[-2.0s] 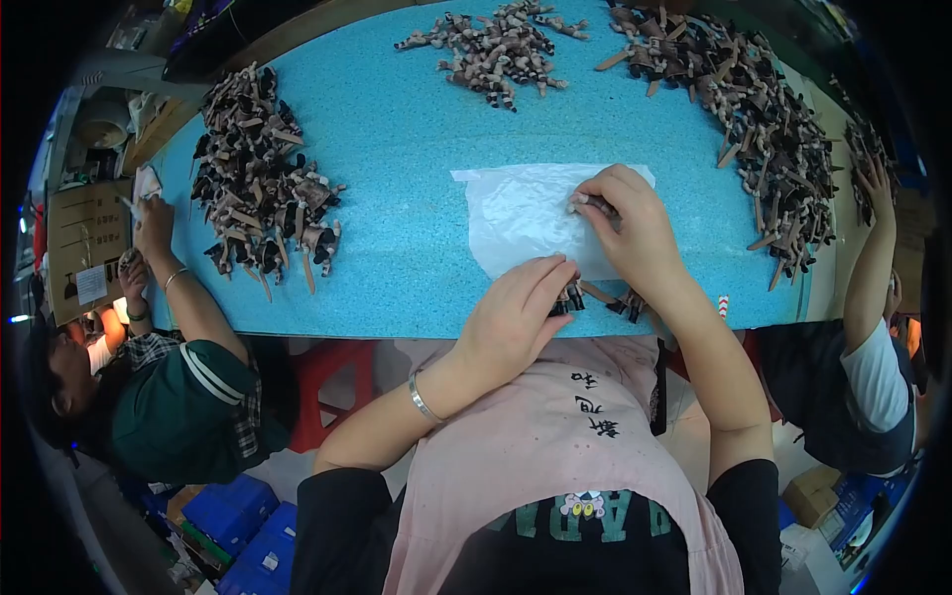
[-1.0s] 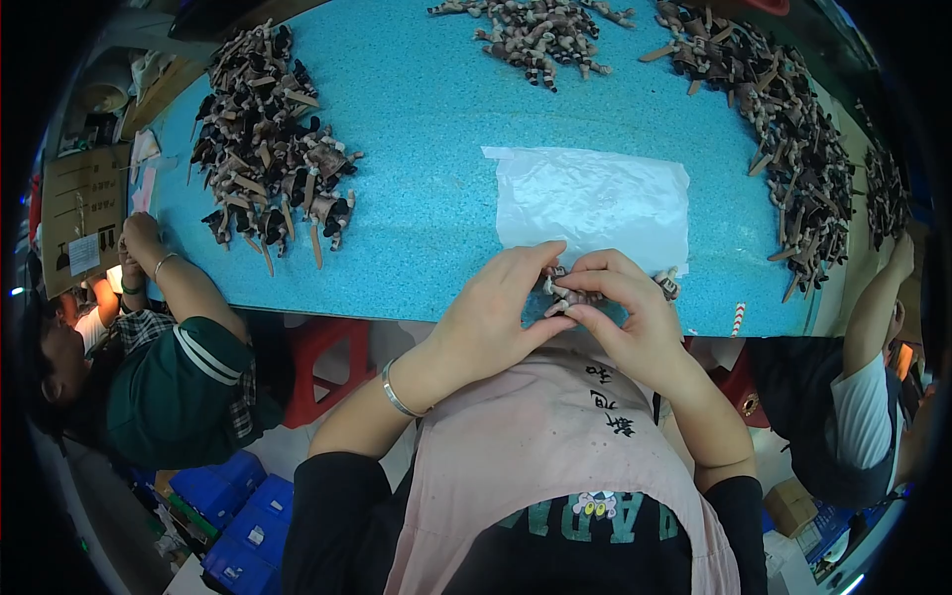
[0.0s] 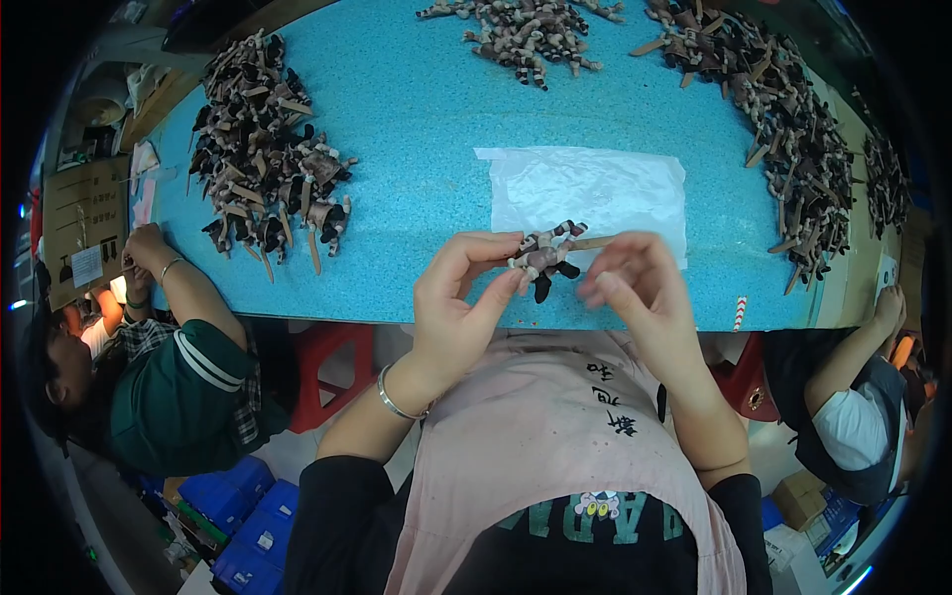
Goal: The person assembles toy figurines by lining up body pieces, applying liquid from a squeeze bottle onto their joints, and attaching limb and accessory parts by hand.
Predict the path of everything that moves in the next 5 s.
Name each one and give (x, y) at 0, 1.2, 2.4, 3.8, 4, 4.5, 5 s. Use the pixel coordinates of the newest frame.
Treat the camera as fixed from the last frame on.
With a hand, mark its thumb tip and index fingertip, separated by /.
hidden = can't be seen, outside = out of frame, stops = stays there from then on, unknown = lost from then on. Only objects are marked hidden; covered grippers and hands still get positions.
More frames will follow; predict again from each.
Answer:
brown toy figurine body: (543, 262) (552, 310) (448, 251) hidden hidden hidden hidden
brown toy figurine body: (657, 293) (657, 293) (657, 293) (674, 300) (674, 300) (634, 311) (584, 308)
small figurine limb: hidden hidden hidden (644, 80) (655, 167) (640, 183) (597, 294)
left hand: (516, 278)/(512, 248) (563, 340)/(550, 260) (473, 285)/(460, 246) (633, 317)/(672, 272) (637, 311)/(677, 274) (605, 326)/(636, 277) (576, 330)/(582, 257)
right hand: (609, 268)/(610, 245) (561, 343)/(573, 284) (581, 215)/(565, 180) (641, 90)/(638, 69) (647, 174)/(644, 160) (632, 187)/(629, 178) (608, 309)/(594, 288)

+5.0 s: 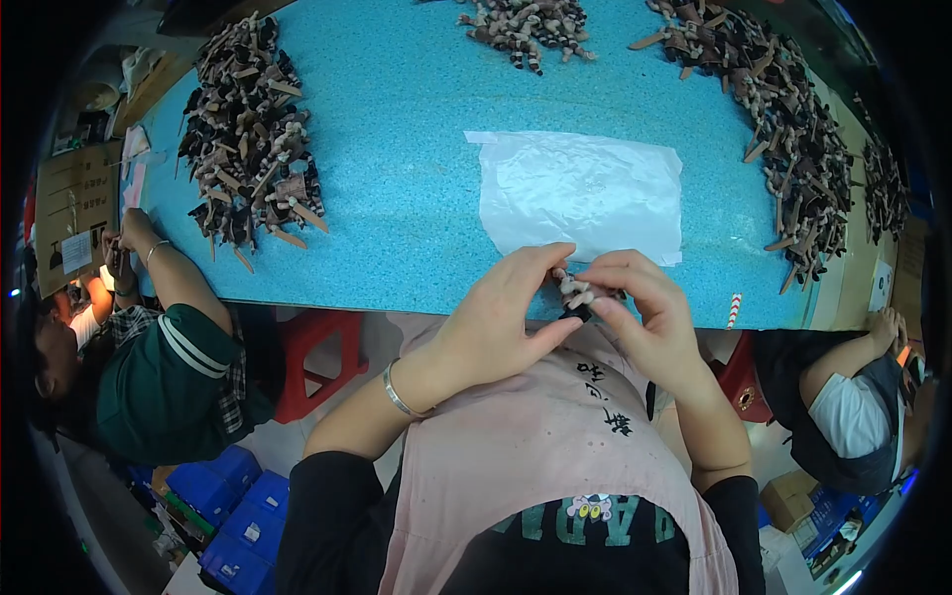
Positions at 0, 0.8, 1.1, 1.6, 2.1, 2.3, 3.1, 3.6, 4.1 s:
brown toy figurine body: (574, 296) (572, 300) (577, 289) (567, 322) (566, 308) (564, 315) (521, 289) (193, 156) hidden
left hand: (565, 323)/(573, 246) (555, 299)/(565, 268) (548, 294)/(552, 275) (542, 306)/(541, 282) (562, 326)/(547, 252) (568, 359)/(577, 290) (562, 320)/(564, 280) (249, 129)/(227, 121) (240, 67)/(238, 52)
right hand: (599, 301)/(585, 280) (580, 315)/(575, 291) (589, 300)/(594, 261) (590, 314)/(586, 340) (563, 339)/(579, 308) (565, 341)/(582, 288) (555, 298)/(560, 243) (567, 257)/(560, 257) (529, 264)/(520, 256)

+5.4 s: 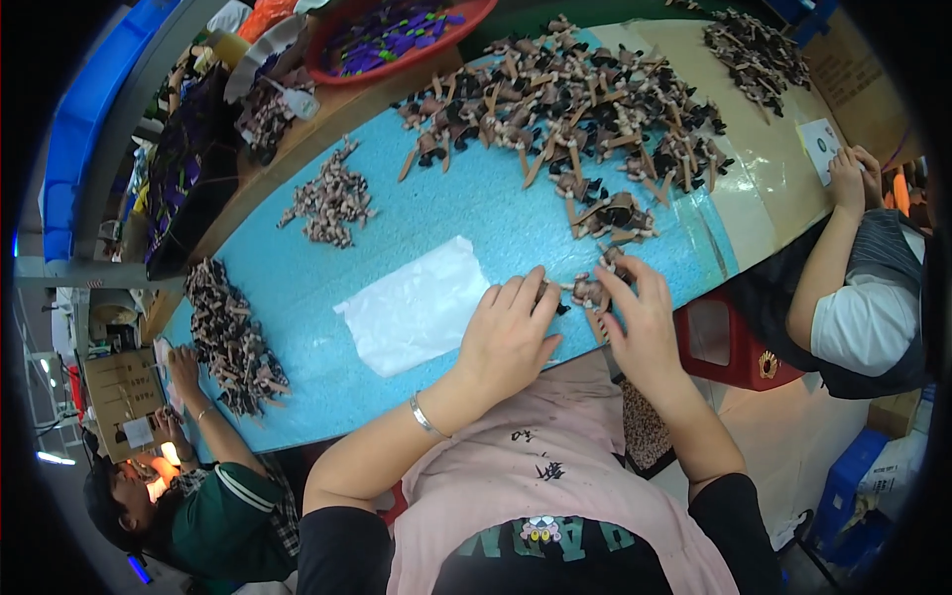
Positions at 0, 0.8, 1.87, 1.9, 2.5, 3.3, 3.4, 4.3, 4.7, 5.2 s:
headless brown toy figurine: (556, 299) (437, 377) (421, 373) (420, 376) hidden hidden hidden hidden hidden hidden
headless brown toy figurine: (592, 293) (533, 301) (446, 359) (444, 361) (471, 363) (465, 370) (461, 373) hidden hidden hidden
headless brown toy figurine: hidden hidden (608, 265) (608, 265) (606, 267) (471, 355) (465, 358) (463, 366) (464, 363) (471, 364)
headless brown toy figurine: hidden hidden hidden hidden hidden (601, 229) (601, 229) (599, 229) (535, 312) (506, 359)
left hand: (546, 333)/(558, 287) (438, 401)/(422, 370) (428, 395)/(401, 361) (426, 397)/(399, 363) (472, 394)/(447, 340) (463, 396)/(443, 348) (465, 398)/(442, 348) (465, 392)/(453, 348) stops
right hand: (609, 315)/(602, 274) (528, 322)/(504, 291) (478, 366)/(452, 353) (477, 366)/(451, 353) (624, 290)/(594, 259) (511, 355)/(499, 350) (519, 350)/(501, 345) (606, 243)/(578, 225) (549, 335)/(505, 303) (519, 377)/(483, 334)

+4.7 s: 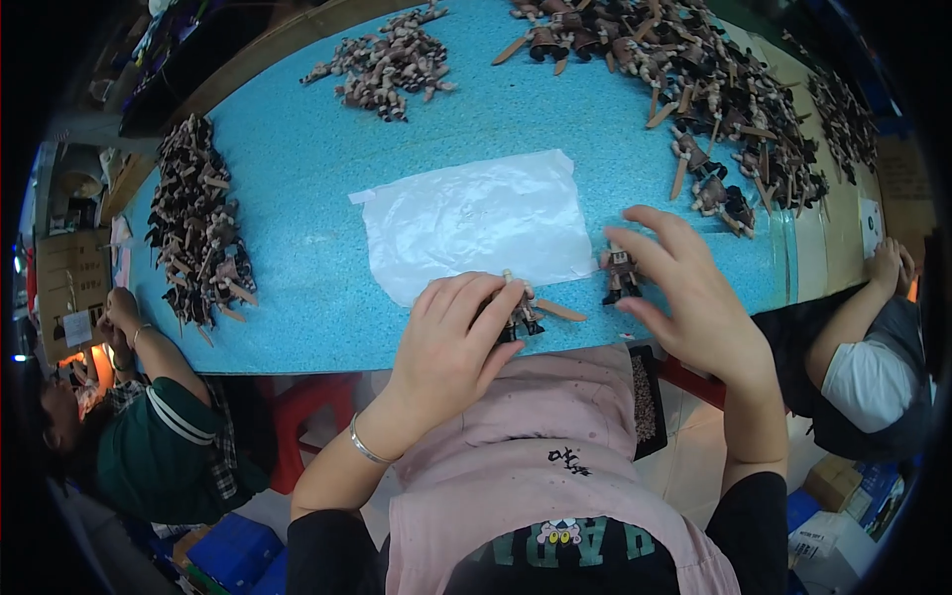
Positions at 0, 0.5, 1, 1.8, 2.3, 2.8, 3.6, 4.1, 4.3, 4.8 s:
headless brown toy figurine: (522, 309) (532, 313) hidden hidden (520, 305) (520, 305) (477, 318) (448, 296) stops
headless brown toy figurine: (619, 271) (566, 317) (559, 308) (571, 313) (557, 297) stops
headless brown toy figurine: (717, 195) (717, 195) (714, 195) (597, 300) (606, 300) (602, 301) (550, 290) (517, 283) stops
white squeeze bottle: hidden hidden hidden hidden hidden hidden outside outside outside (477, 73)
left hand: (510, 346)/(520, 286) (512, 348)/(521, 285) (548, 353)/(554, 282) (556, 345)/(568, 281) unknown
right hand: (634, 302)/(605, 248) (586, 344)/(568, 278) (709, 223)/(716, 182) (617, 295)/(610, 277) (636, 307)/(631, 289) (590, 347)/(596, 290) (508, 344)/(486, 285) outside outside (513, 85)/(520, 87)

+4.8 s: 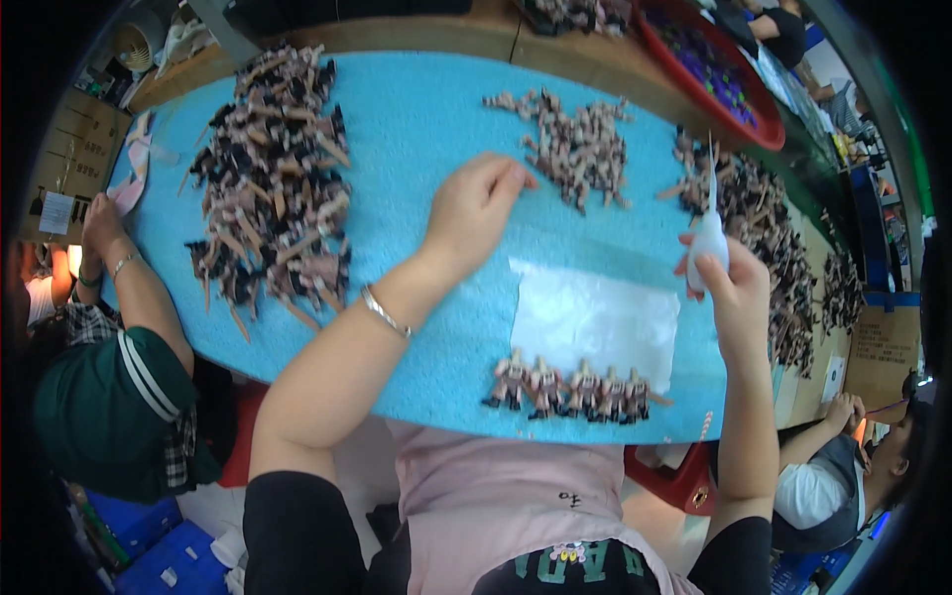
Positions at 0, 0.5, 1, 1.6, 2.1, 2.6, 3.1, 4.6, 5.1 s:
white squeeze bottle: (708, 248) (669, 420) (626, 439) (619, 436) (627, 440) (670, 448) (658, 442) (677, 450) (704, 464)
right hand: (697, 248)/(684, 240) (670, 418)/(679, 390) (607, 436)/(618, 419) (595, 435)/(605, 419) (597, 442)/(610, 424) (649, 448)/(662, 428) (633, 443)/(644, 427) (653, 449)/(662, 437) (683, 461)/(692, 446)

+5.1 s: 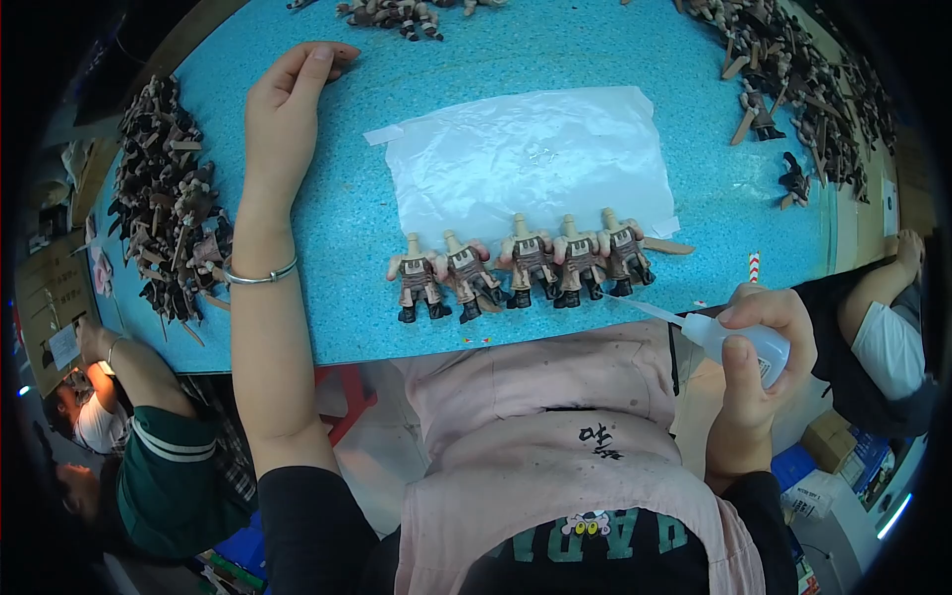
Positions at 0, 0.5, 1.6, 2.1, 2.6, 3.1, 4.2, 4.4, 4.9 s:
white squeeze bottle: (742, 348) (732, 337) (771, 335) (760, 330) (757, 311) (734, 183) (636, 16) outside outside
left hand: (329, 51)/(353, 54) (329, 52)/(352, 55) (327, 52)/(348, 60) (325, 52)/(345, 59) (339, 63)/(356, 74) outside outside outside unknown
right hand: (713, 340)/(724, 313) (702, 332)/(712, 309) (751, 328)/(758, 309) (739, 321)/(747, 303) (744, 297)/(751, 283) (733, 177)/(744, 166) outside outside outside

